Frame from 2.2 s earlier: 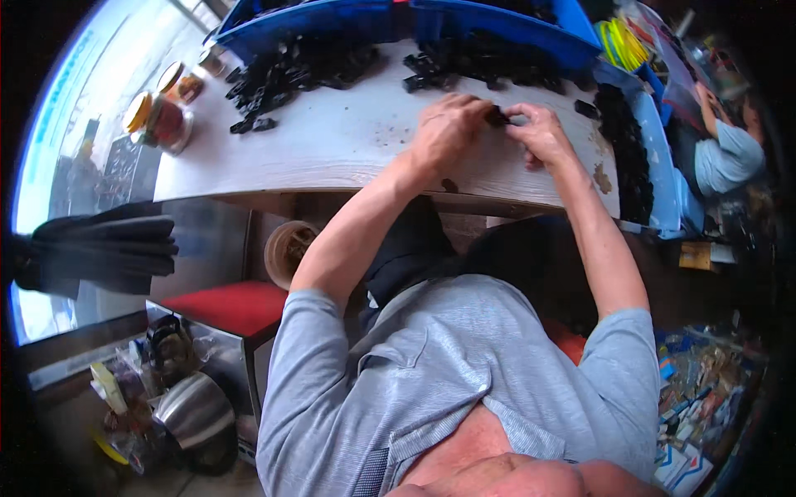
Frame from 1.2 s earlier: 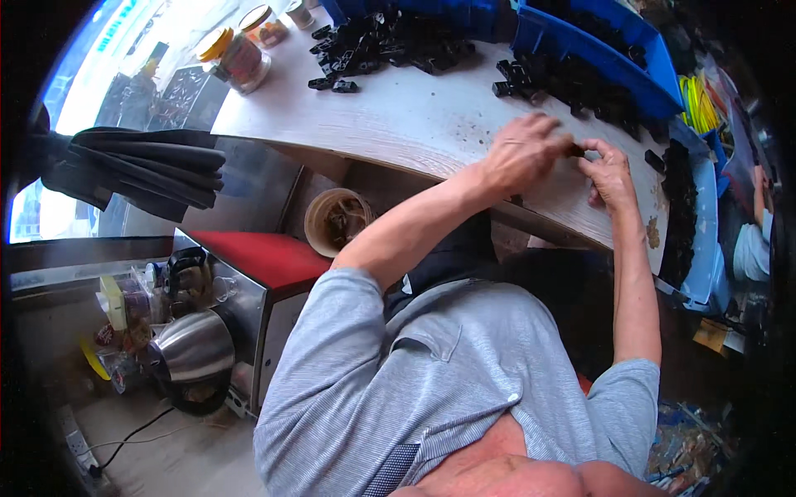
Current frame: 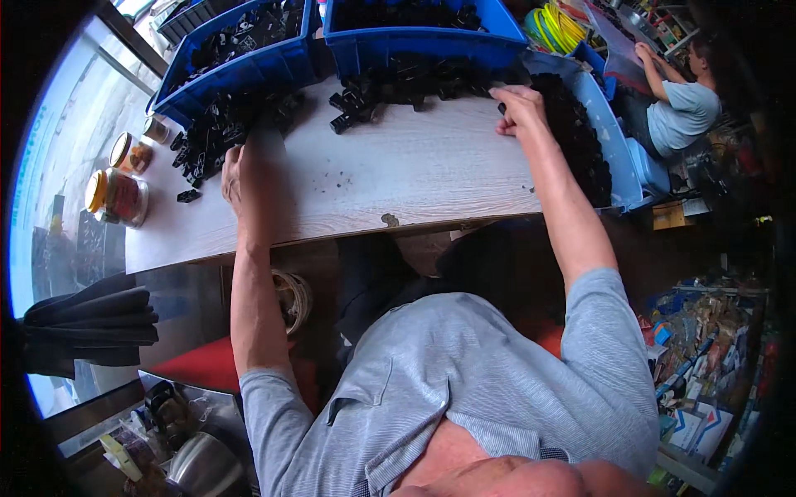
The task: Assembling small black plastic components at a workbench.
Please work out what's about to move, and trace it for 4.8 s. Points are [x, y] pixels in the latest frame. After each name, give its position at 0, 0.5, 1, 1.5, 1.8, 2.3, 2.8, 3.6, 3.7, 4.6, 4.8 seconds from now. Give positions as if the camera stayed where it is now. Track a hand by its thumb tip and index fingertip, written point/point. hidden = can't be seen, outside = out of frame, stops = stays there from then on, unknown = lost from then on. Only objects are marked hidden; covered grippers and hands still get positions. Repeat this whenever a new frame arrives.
black plastic sleeve: hidden hidden hidden [447, 135] [442, 139] [429, 131] [428, 135] [427, 135] [432, 140] [441, 143] [439, 144]
black plastic clip lever: hidden hidden [248, 148] [256, 148] [300, 152] [424, 138] [424, 137] [421, 136] [424, 139] hidden hidden
left hand: [262, 153]/[255, 144] [256, 157]/[249, 141] [252, 151]/[246, 143] [257, 153]/[250, 139] [295, 163]/[292, 145] [416, 145]/[420, 126] [413, 144]/[419, 125] [410, 143]/[417, 125] [409, 143]/[416, 126] [413, 166]/[434, 139] [414, 165]/[435, 140]
right hand: [491, 89]/[497, 89] [479, 89]/[483, 91] [473, 87]/[477, 86] [454, 133]/[460, 126] [443, 139]/[449, 125] [442, 148]/[435, 121] [433, 147]/[428, 133] [433, 145]/[430, 131] [433, 149]/[430, 133] [437, 154]/[427, 138] [434, 154]/[426, 141]

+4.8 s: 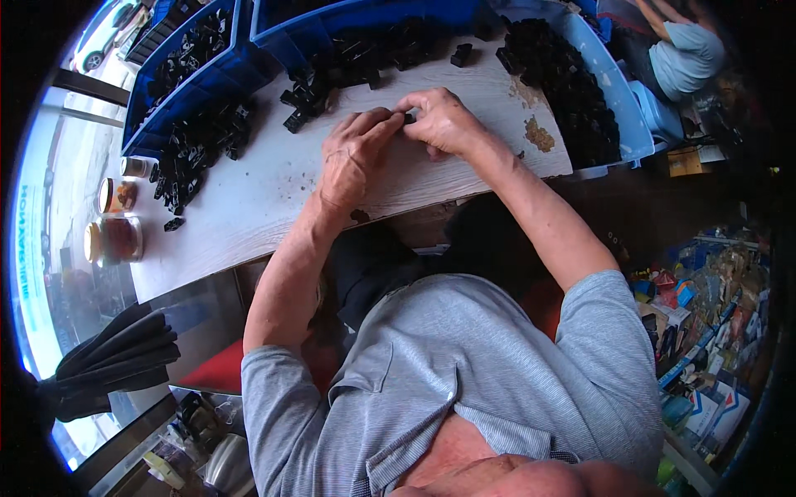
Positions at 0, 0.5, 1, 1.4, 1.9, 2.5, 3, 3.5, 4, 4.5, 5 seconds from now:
small black plastic component: [461, 55] [461, 55] [463, 54] [462, 58] [488, 82] hidden hidden hidden hidden hidden hidden
black plastic sleeve: [409, 118] [411, 122] [408, 126] [403, 127] [397, 129] [476, 94] [487, 102] stops
black plastic clip lever: hidden hidden [401, 130] [396, 132] [387, 135] [464, 98] [475, 107] stops
black plastic clip assembly: hidden hidden hidden hidden hidden hidden [487, 34] [500, 47] [506, 52] [502, 52] [539, 45]
left hand: [383, 148]/[400, 116] [390, 151]/[403, 123] [391, 147]/[400, 122] [387, 149]/[395, 123] [388, 148]/[386, 123] [471, 106]/[464, 93] [475, 115]/[471, 100] stops
right hand: [404, 131]/[395, 117] [405, 137]/[398, 121] [463, 65]/[463, 40] [459, 66]/[467, 57] [490, 89]/[494, 89] [550, 52]/[564, 53] [471, 46]/[487, 21] [487, 53]/[498, 34] [498, 59]/[501, 36] [500, 60]/[504, 47] [545, 36]/[534, 40]

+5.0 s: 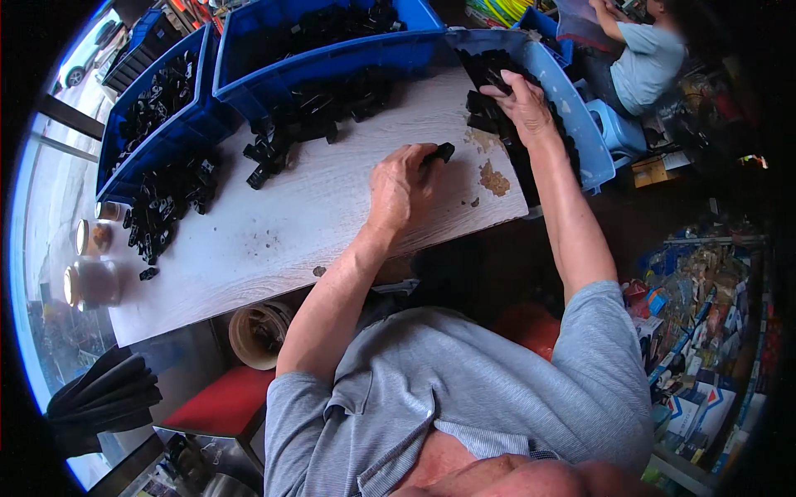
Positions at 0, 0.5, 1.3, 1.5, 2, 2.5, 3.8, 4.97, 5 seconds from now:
black plastic sleeve: [445, 150] [448, 152] [450, 152] [439, 153] [448, 147] [416, 167] hidden hidden hidden
black plastic clip lever: [435, 155] [438, 157] [440, 156] [429, 157] [440, 153] [407, 173] hidden hidden hidden
black plastic clip lever: [148, 273] [148, 273] [148, 273] [148, 273] [148, 273] [148, 273] [180, 257] [309, 215] [312, 213]
black plastic clip assembly: [498, 82] [521, 96] hidden hidden hidden hidden hidden hidden hidden
left hand: [435, 164]/[433, 147] [437, 165]/[437, 149] [437, 166]/[437, 149] [431, 165]/[432, 146] [435, 160]/[434, 138] [403, 178]/[404, 165] [184, 264]/[177, 246] [307, 225]/[301, 212] [311, 223]/[305, 212]
right hand: [503, 72]/[492, 76] [528, 86]/[516, 87] [463, 105]/[481, 95] [481, 96]/[493, 93] [493, 97]/[495, 91] [419, 170]/[417, 159] [369, 194]/[379, 178] stops

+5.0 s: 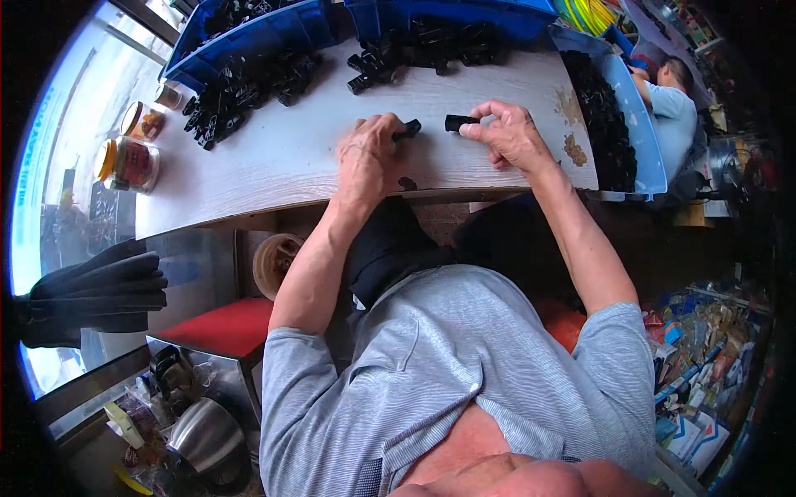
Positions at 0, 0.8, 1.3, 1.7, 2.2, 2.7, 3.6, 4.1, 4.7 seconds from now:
black plastic clip lever: [408, 129] [471, 121] [470, 121] [470, 121] [470, 121] [474, 123] [439, 85] [413, 110] [423, 118]
black plastic sleeve: [460, 123] [481, 122] [483, 128] [484, 127] [480, 122] [481, 123] [466, 117] stops
left hand: [399, 143]/[397, 130] [445, 133]/[476, 113] [459, 135]/[480, 117] [461, 134]/[481, 116] [457, 124]/[473, 108] [454, 131]/[478, 111] [430, 96]/[436, 78] [407, 121]/[408, 102] [410, 126]/[417, 107]
right hand: [463, 128]/[473, 122] [479, 133]/[473, 117] [481, 141]/[472, 122] [482, 138]/[473, 122] [470, 132]/[470, 115] [475, 135]/[468, 116] [467, 130]/[472, 115] [467, 122]/[476, 113] [470, 122]/[478, 112]

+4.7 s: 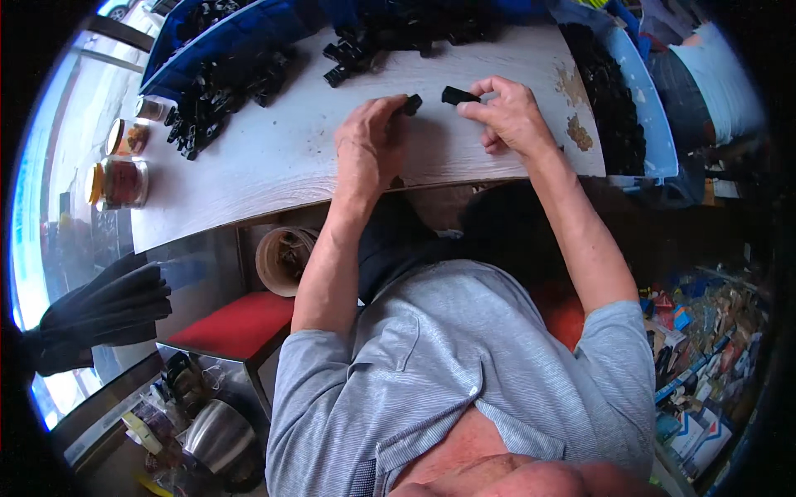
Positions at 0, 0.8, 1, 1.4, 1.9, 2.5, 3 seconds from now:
black plastic clip lever: [409, 107] [364, 82] [368, 85] [371, 87] [355, 104] [368, 108] [389, 106]
black plastic sleeve: [459, 96] [376, 79] [381, 82] [382, 82] [365, 99] [381, 104] [401, 99]
left hand: [396, 115]/[403, 95] [360, 87]/[361, 64] [368, 95]/[369, 66] [364, 93]/[362, 67] [348, 112]/[347, 89] [360, 114]/[361, 94] [374, 110]/[391, 92]
right hand: [463, 107]/[472, 94] [436, 70]/[443, 57] [402, 88]/[406, 67] [392, 100]/[387, 81] [374, 113]/[371, 96] [391, 116]/[395, 104] [404, 112]/[391, 98]

